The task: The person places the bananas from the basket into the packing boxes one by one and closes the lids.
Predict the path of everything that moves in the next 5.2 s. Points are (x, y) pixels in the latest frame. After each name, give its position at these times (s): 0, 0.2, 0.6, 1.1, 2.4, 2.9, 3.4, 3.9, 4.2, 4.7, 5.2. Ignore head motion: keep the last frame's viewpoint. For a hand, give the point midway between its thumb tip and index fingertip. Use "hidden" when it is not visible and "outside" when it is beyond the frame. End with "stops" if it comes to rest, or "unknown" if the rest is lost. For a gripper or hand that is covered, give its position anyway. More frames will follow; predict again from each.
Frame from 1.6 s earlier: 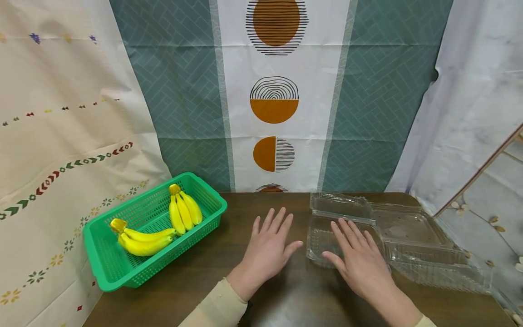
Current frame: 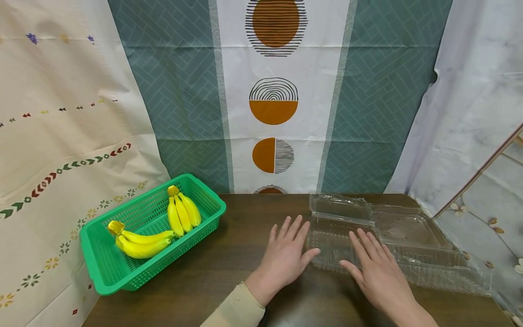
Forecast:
clear plastic clamshell box: (344, 232) (344, 232) (344, 232) (344, 232) (344, 232) (342, 232) (337, 232) (331, 232) (327, 231) (320, 231) (313, 231)
right hand: (344, 250) (345, 252) (348, 254) (349, 258) (349, 263) (346, 265) unknown

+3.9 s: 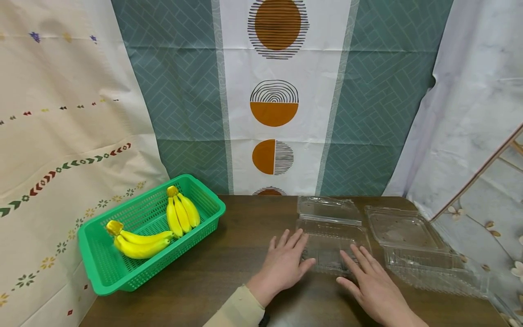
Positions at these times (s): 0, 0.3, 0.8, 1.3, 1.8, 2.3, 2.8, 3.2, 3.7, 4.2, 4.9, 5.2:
clear plastic clamshell box: (331, 233) (327, 233) (320, 233) (313, 232) (304, 231) (298, 231) (292, 230) (288, 230) (283, 230) (278, 229) stops
right hand: (337, 267) (332, 266) (325, 265) (317, 264) (309, 262) unknown

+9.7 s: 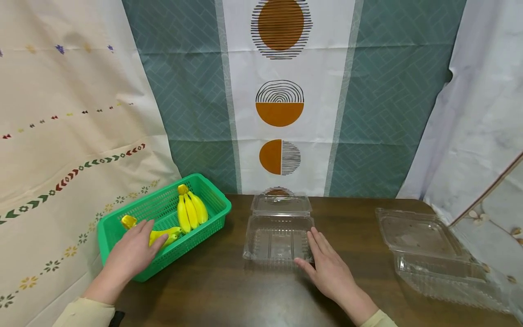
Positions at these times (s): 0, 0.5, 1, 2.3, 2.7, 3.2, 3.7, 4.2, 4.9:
bunch of yellow bananas: (154, 236) (154, 236) (153, 235) (155, 230) (157, 227) (161, 226) stops

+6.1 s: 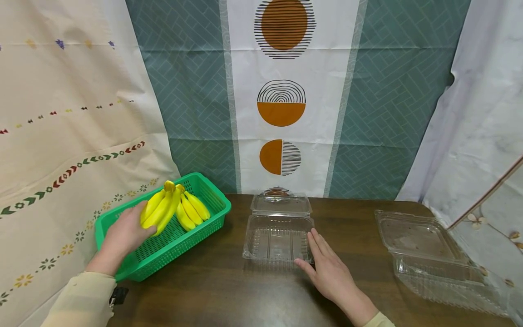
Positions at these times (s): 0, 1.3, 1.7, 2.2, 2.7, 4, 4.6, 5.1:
bunch of yellow bananas: (160, 209) (191, 193) (204, 194) (220, 196) (241, 202) (274, 217) (279, 223) (280, 225)
left hand: (146, 215) (178, 198) (192, 198) (209, 201) (229, 208) (260, 223) (265, 228) (267, 230)

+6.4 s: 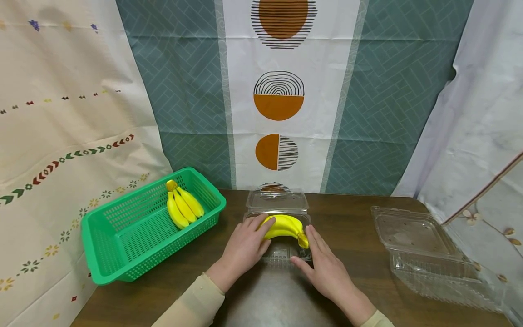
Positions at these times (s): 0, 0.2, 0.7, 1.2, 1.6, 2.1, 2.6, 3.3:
left hand: (271, 232) (272, 234) (273, 237) (273, 238) (269, 233) (261, 222) (255, 215) unknown

